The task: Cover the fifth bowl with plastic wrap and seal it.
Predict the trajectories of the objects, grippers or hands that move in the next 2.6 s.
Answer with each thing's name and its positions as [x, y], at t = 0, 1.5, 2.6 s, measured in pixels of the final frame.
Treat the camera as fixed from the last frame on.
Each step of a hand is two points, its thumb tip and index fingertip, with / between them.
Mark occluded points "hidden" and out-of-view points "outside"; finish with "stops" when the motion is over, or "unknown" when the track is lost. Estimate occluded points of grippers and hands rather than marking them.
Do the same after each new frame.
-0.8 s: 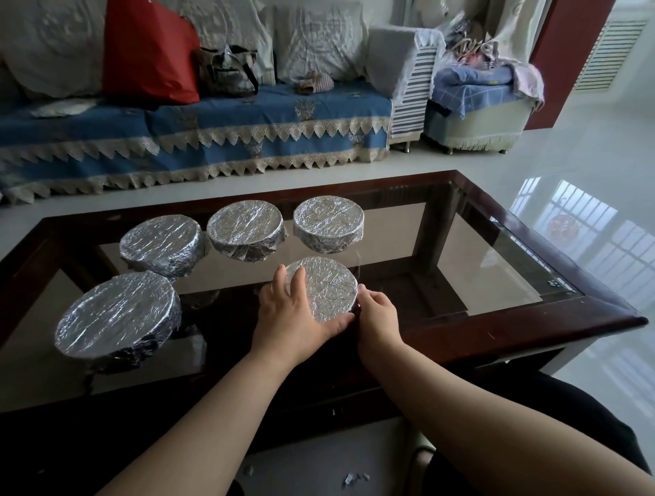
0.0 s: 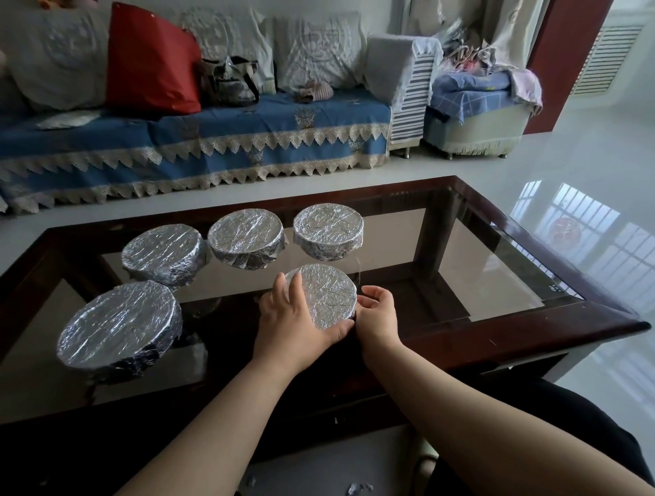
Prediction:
bowl covered with shiny wrap: [320, 297] [320, 295] [284, 290]
left hand: [353, 319]/[292, 270] [347, 331]/[298, 260] [251, 286]/[262, 291]
right hand: [352, 307]/[361, 292] [353, 283]/[340, 284] [322, 284]/[313, 294]

